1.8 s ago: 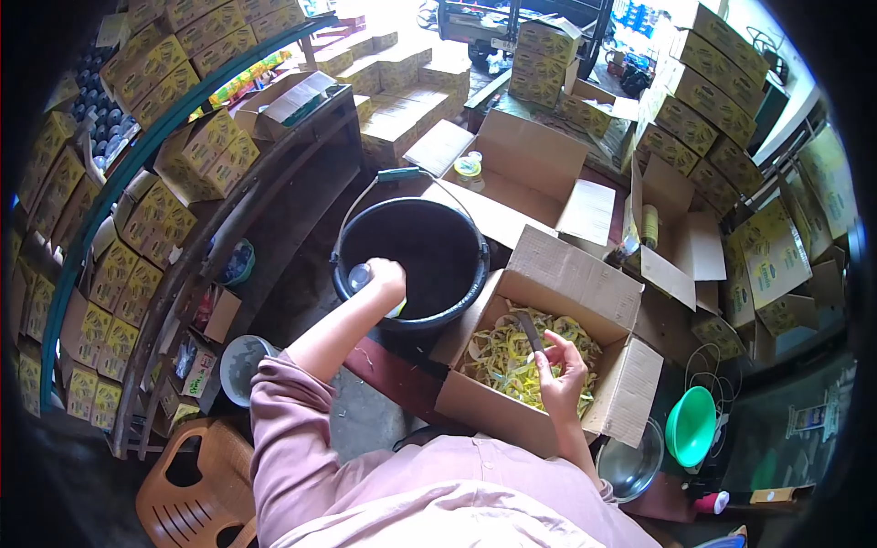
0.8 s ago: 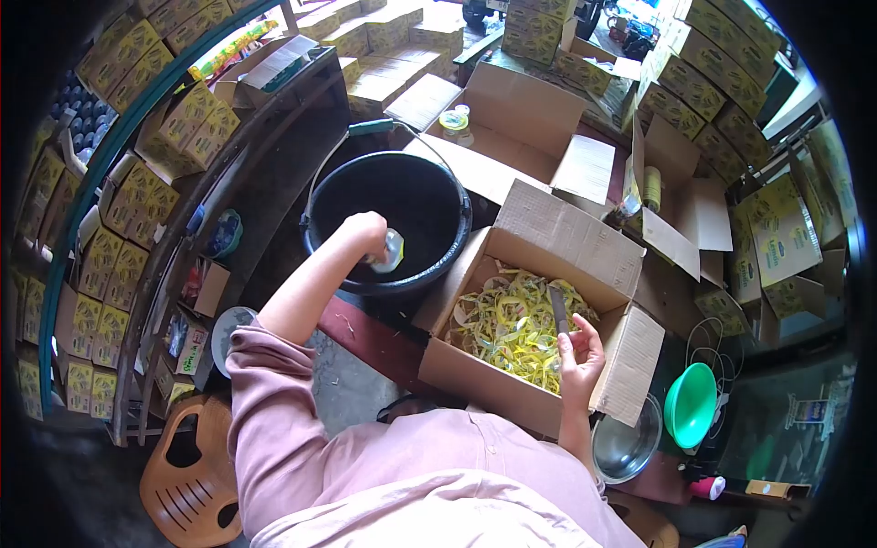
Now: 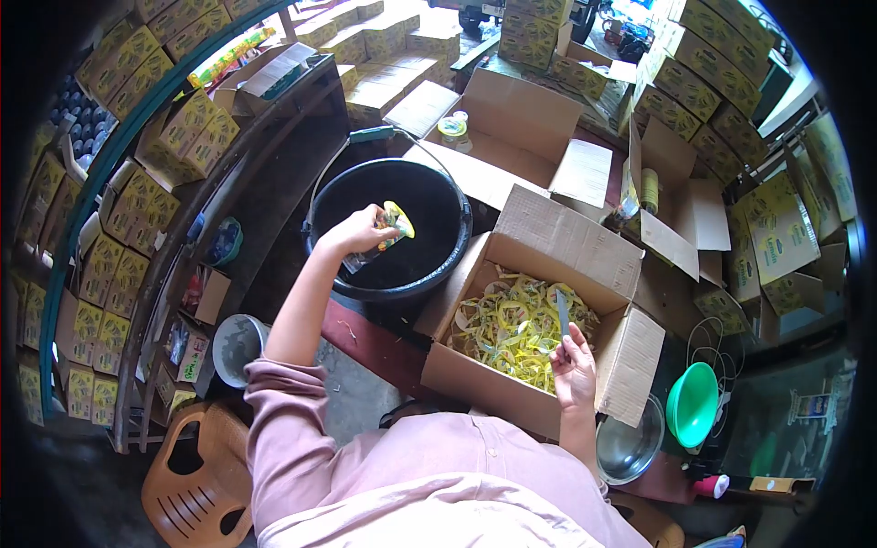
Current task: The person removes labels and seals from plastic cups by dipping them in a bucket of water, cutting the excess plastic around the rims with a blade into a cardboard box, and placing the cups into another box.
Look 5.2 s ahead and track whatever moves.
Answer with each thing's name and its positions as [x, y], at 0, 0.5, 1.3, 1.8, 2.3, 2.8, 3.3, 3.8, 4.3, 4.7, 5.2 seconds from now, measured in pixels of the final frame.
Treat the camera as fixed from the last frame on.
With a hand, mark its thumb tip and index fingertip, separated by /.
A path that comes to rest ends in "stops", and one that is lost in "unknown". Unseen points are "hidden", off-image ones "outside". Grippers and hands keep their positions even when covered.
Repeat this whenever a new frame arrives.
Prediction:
clear plastic cup with yellow rim: [378, 236] [416, 240] [474, 303] [473, 315] [478, 334] [485, 325] [460, 345] [363, 306] [350, 260] [368, 224] [385, 222]
flat metal cutter blade: [563, 315] [559, 302] [500, 292] [490, 310] [501, 323] [505, 314] [479, 330] [370, 301] [362, 252] [364, 217] [385, 215]
left hand: [396, 243]/[379, 221] [430, 238]/[424, 216] [479, 340]/[470, 268] [483, 352]/[479, 277] [479, 381]/[501, 341] [480, 367]/[497, 297] [485, 370]/[466, 312] [369, 352]/[387, 300] [349, 290]/[372, 237] [385, 249]/[363, 200] [399, 242]/[387, 201]
right hand: [568, 338]/[570, 324] [555, 320]/[561, 308] [532, 306]/[525, 294] [525, 319]/[514, 307] [519, 321]/[509, 303] [536, 322]/[532, 307] [509, 339]/[506, 335] [402, 298]/[395, 289] [394, 258]/[380, 247] [405, 224]/[377, 194] [420, 217]/[395, 183]

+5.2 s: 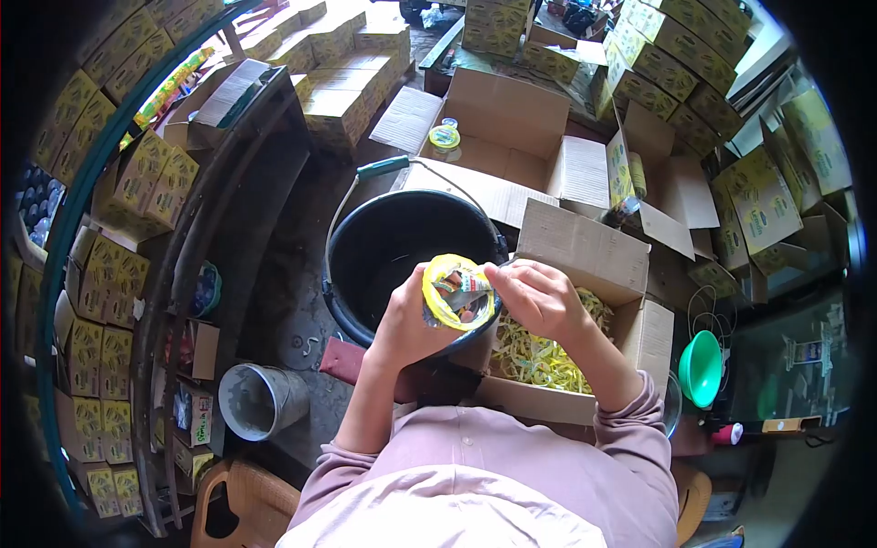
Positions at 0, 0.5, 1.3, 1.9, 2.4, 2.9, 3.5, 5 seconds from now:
clear plastic cup with yellow rim: [455, 293] [477, 302] [536, 389] [604, 409] [586, 377] [569, 343] [575, 349] [560, 345]
flat metal cutter blade: [469, 295] [487, 299] [553, 365] [612, 379] [644, 309] [656, 323] [626, 346] [604, 338]
left hand: [474, 312]/[454, 269] [491, 322]/[472, 278] [531, 432]/[556, 403] [583, 383]/[617, 421] [555, 385]/[611, 382] [576, 345]/[586, 321] [612, 351]/[603, 330] [594, 341]/[579, 327]
right hand: [500, 287]/[484, 262] [518, 297]/[513, 268] [571, 354]/[575, 338] [624, 366]/[630, 357] [648, 312]/[653, 302] [660, 330]/[664, 320] [611, 364]/[621, 359] [595, 349]/[624, 357]

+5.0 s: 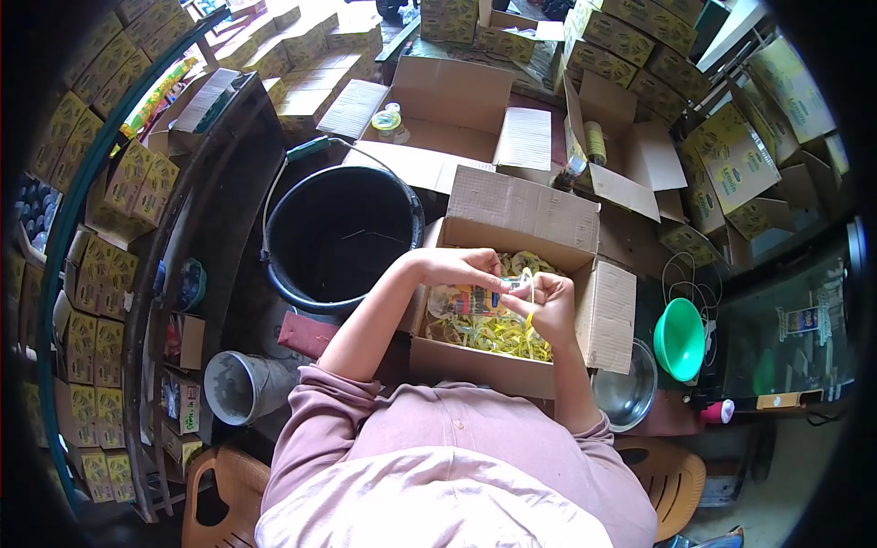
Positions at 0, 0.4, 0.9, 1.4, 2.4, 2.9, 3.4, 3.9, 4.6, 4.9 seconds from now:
clear plastic cup with yellow rim: [469, 295] [457, 277] [408, 244] [311, 248] [316, 243] [325, 245] [334, 250] [333, 250] [341, 257] [338, 246]
flat metal cutter blade: [515, 285] [543, 276] [503, 263] [369, 231] [340, 227] [343, 221] [345, 220] [345, 220] [354, 221] [356, 216]
left hand: [502, 288]/[494, 278] [474, 262]/[475, 261] [390, 258]/[412, 213] [340, 266]/[298, 224] [350, 262]/[305, 223] [356, 272]/[312, 227] [363, 277]/[325, 227] [358, 279]/[325, 229] [362, 278]/[333, 235] [358, 270]/[330, 224]
right hand: [506, 297]/[541, 306] [560, 288]/[587, 305] [506, 284]/[508, 264] [371, 247]/[370, 234] [344, 244]/[340, 234] [351, 237]/[346, 226] [358, 238]/[349, 224] [360, 238]/[350, 224] [365, 239]/[359, 225] [364, 235]/[358, 220]

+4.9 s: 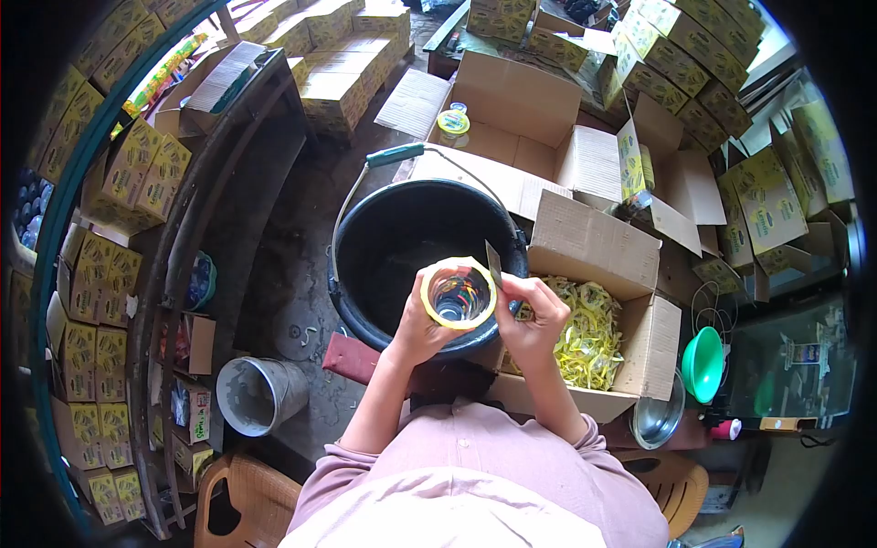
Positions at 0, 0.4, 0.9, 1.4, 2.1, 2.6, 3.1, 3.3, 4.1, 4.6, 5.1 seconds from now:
left hand: [480, 323]/[449, 266] [480, 319]/[455, 267] [476, 323]/[458, 272] [475, 326]/[455, 276] [478, 330]/[463, 278] [480, 318]/[458, 271] [474, 319]/[454, 270] [476, 327]/[461, 274] [474, 323]/[451, 266] [478, 319]/[460, 272] [471, 323]/[454, 276]
right hand: [499, 288]/[501, 274] [497, 294]/[501, 283] [498, 292]/[501, 284] [498, 293]/[502, 283] [500, 291]/[502, 279] [499, 294]/[527, 259] [494, 302]/[528, 265] [498, 301]/[528, 266] [500, 300]/[525, 266] stops

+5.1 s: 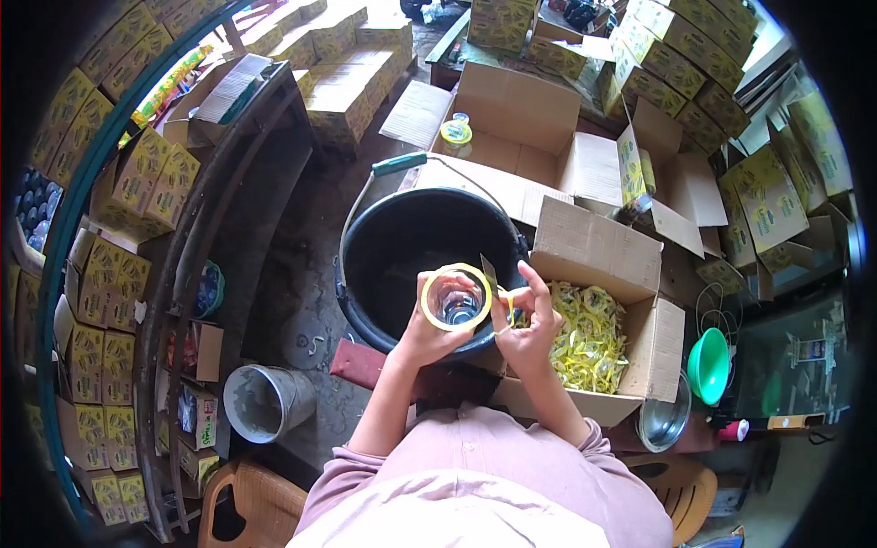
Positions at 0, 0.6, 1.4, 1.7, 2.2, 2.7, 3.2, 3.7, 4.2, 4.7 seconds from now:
clear plastic cup with yellow rim: [456, 299] [458, 291] [490, 319] [542, 348] [585, 374] [597, 362] [595, 362] [592, 363] [600, 357] [600, 358]
flat metal cutter blade: [489, 277] [493, 274] [547, 299] [630, 310] [650, 345] [640, 356] [640, 345] [636, 340] [639, 338] [634, 327]
left hand: [475, 324]/[458, 279] [473, 320]/[449, 271] [514, 346]/[497, 289] [558, 378]/[551, 319] [598, 391]/[598, 351] [612, 383]/[605, 340] [604, 383]/[600, 336] [599, 386]/[604, 343] [605, 382]/[607, 340] [605, 386]/[609, 336]
right hand: [494, 297]/[522, 262] [499, 294]/[524, 262] [539, 320]/[576, 288] [618, 335]/[649, 308] [644, 362]/[658, 344] [635, 369]/[649, 363] [636, 356]/[649, 349] [635, 358]/[646, 349] [634, 351]/[645, 343] [630, 347]/[640, 333]

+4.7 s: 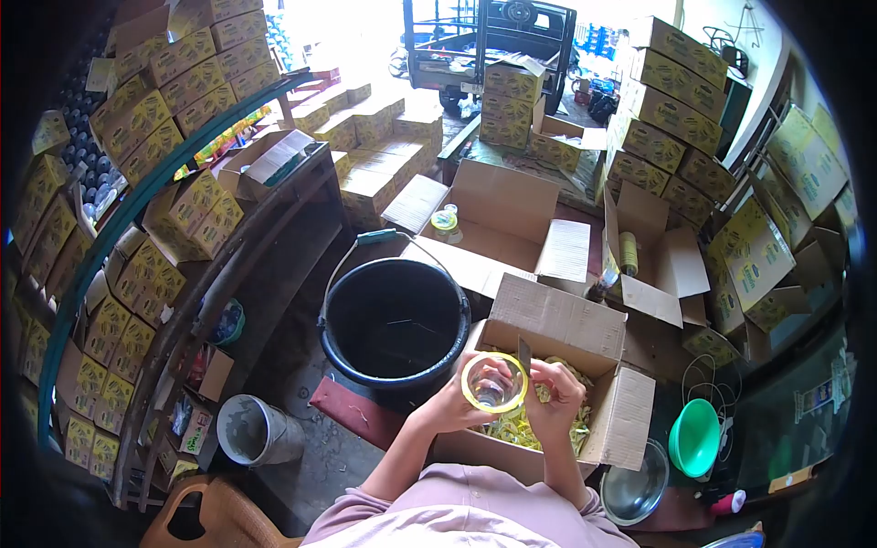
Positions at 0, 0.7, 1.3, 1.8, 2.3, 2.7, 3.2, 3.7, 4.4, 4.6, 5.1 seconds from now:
clear plastic cup with yellow rim: [493, 384] [500, 385] [488, 366] [486, 369] [492, 377] [483, 357] [492, 363] [499, 369] [489, 375] stops
left hand: [504, 414]/[497, 362] [505, 416]/[504, 361] [507, 391]/[494, 344] [504, 398]/[492, 349] [506, 406]/[500, 358] [500, 388]/[481, 336] [503, 395]/[506, 363] [508, 404]/[488, 347] [515, 406]/[498, 356] [511, 402]/[494, 354] [508, 403]/[490, 350]
right hand: [525, 377]/[529, 361] [527, 374]/[534, 360] [523, 367]/[531, 352] [526, 373]/[531, 362] [527, 375]/[534, 362] [533, 381]/[543, 370] [525, 379]/[535, 370] [531, 369]/[540, 359] [533, 380]/[542, 370] [529, 385]/[536, 376] [528, 386]/[537, 379]

